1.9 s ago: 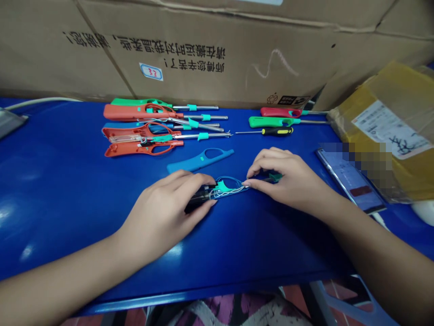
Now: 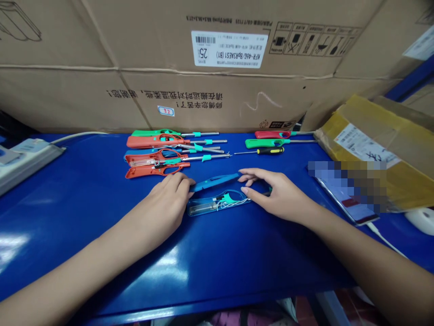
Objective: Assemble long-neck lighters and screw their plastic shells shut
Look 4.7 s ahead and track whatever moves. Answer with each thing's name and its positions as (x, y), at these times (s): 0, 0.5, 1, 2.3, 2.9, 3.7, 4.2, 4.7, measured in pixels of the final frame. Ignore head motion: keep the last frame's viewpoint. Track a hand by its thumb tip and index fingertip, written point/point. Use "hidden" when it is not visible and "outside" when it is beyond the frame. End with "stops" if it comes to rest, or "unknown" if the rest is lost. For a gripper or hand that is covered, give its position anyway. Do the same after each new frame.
blue long-neck lighter body: (224, 202) (224, 202) (224, 202) (228, 210) (226, 213) (227, 201) (227, 202) (228, 210)
blue plastic shell cover: (212, 182) (216, 186) (221, 190) (222, 208) (220, 210) (223, 198) (223, 200) (222, 208)
left hand: (194, 193)/(196, 187) (196, 193)/(201, 191) (197, 193)/(202, 188) (211, 222)/(217, 207) (208, 223)/(213, 208) (207, 213)/(211, 200) (208, 213)/(214, 205) (222, 216)/(220, 221)
right hand: (243, 189)/(237, 173) (247, 180)/(242, 173) (247, 176)/(244, 173) (254, 207)/(253, 203) (253, 210)/(253, 207) (250, 198)/(245, 193) (247, 203)/(245, 197) (234, 210)/(233, 207)

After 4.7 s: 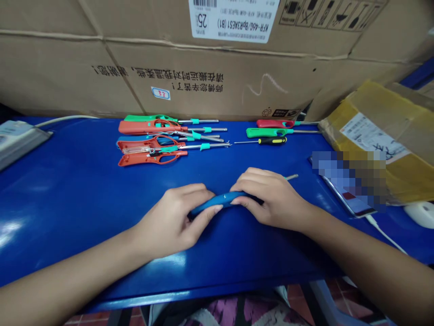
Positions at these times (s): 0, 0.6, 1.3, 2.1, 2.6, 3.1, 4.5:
blue long-neck lighter body: (227, 200) (227, 200) (228, 183) (232, 186) (232, 195) (232, 194) (236, 193)
blue plastic shell cover: (220, 198) (221, 198) (220, 186) (226, 192) (226, 195) (226, 198) hidden
left hand: (221, 206)/(218, 211) (219, 212)/(226, 197) (203, 193)/(207, 189) (209, 199)/(221, 178) (211, 202)/(218, 189) (220, 207)/(220, 197) (215, 206)/(223, 192)
right hand: (233, 201)/(232, 197) (233, 205)/(225, 193) (249, 186)/(244, 183) (251, 190)/(244, 181) (245, 209)/(245, 190) (232, 203)/(240, 197) (276, 152)/(280, 137)

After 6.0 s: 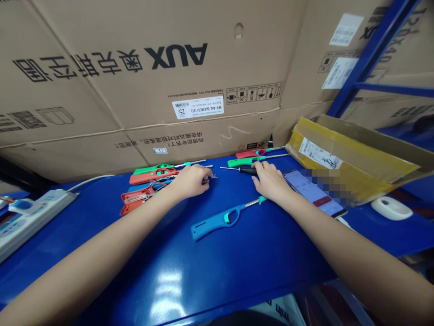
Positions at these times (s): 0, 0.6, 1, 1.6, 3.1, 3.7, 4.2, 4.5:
black and yellow screwdriver: (247, 170) (247, 172) (247, 171) (246, 172) (246, 161) (241, 185) stops
left hand: (212, 184)/(212, 177) (219, 182)/(219, 175) (213, 183)/(212, 177) (211, 184)/(212, 178) (211, 188)/(209, 189) (196, 212)/(194, 204) stops
right hand: (254, 177)/(253, 169) (253, 177)/(254, 171) (253, 177)/(254, 171) (253, 177)/(254, 172) (251, 167)/(250, 161) (244, 172)/(242, 176) stops

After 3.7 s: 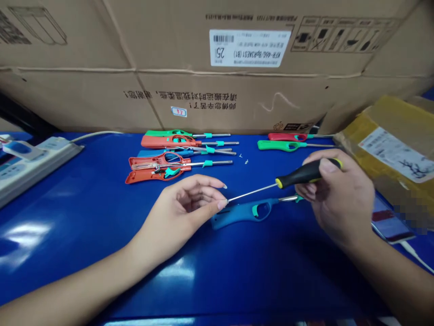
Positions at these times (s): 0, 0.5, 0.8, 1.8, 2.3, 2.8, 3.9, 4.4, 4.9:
black and yellow screwdriver: (298, 177) (291, 178) (293, 178) (289, 178) (290, 174) (297, 179) (245, 203) (241, 204) (238, 200)
small silver screw: (227, 201) (226, 199) (227, 200) (225, 200) (225, 202) (223, 222) (201, 236) stops
left hand: (229, 201)/(225, 189) (230, 202)/(226, 189) (230, 202)/(226, 190) (230, 202)/(224, 190) (230, 211)/(227, 193) (225, 228)/(231, 210) (231, 234)/(233, 216) stops
right hand: (315, 160)/(309, 165) (307, 163)/(303, 166) (308, 163)/(304, 166) (302, 168)/(301, 165) (295, 167)/(293, 161) (302, 168)/(291, 165) (236, 204)/(239, 203) (228, 204)/(236, 205) (221, 199)/(232, 198)

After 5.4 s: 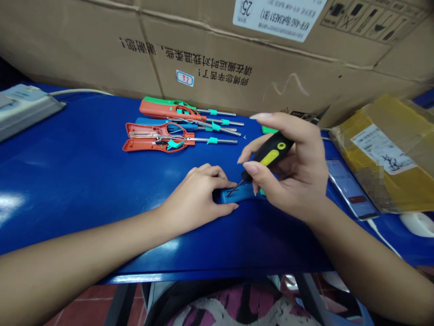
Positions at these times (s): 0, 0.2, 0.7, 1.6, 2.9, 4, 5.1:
black and yellow screwdriver: (263, 158) (261, 158) (280, 162) (279, 163) (260, 168) (271, 173) (270, 174)
left hand: (235, 204)/(238, 191) (236, 204)/(239, 191) (237, 204)/(239, 189) (239, 204)/(240, 190) (241, 208)/(238, 200) stops
right hand: (252, 169)/(267, 114) (263, 168)/(255, 116) (260, 169)/(265, 141) (272, 173)/(256, 136) (270, 170)/(243, 148) (283, 177)/(242, 153) (273, 179)/(245, 150)

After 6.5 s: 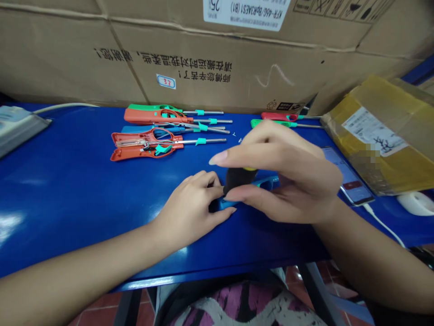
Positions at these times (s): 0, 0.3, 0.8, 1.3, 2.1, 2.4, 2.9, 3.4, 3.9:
blue long-neck lighter body: (244, 194) (242, 196) (241, 193) (229, 199) (222, 175) (228, 185) (231, 190) (230, 190) (224, 202)
black and yellow screwdriver: (237, 177) (233, 175) (244, 162) (260, 152) stops
left hand: (232, 205)/(226, 201) (231, 205)/(230, 197) (222, 205)/(222, 192) (219, 212)/(217, 197) (224, 188)/(231, 170) (237, 195)/(244, 179) (240, 201)/(244, 189) (232, 204)/(235, 189) (235, 210)/(225, 213)
right hand: (234, 187)/(216, 166) (237, 180)/(210, 158) (242, 171)/(238, 147) (266, 152)/(260, 141) (272, 163)/(262, 158) (259, 178)/(251, 173) (259, 184)/(251, 187) (252, 189)/(245, 189) (246, 201)/(247, 202)

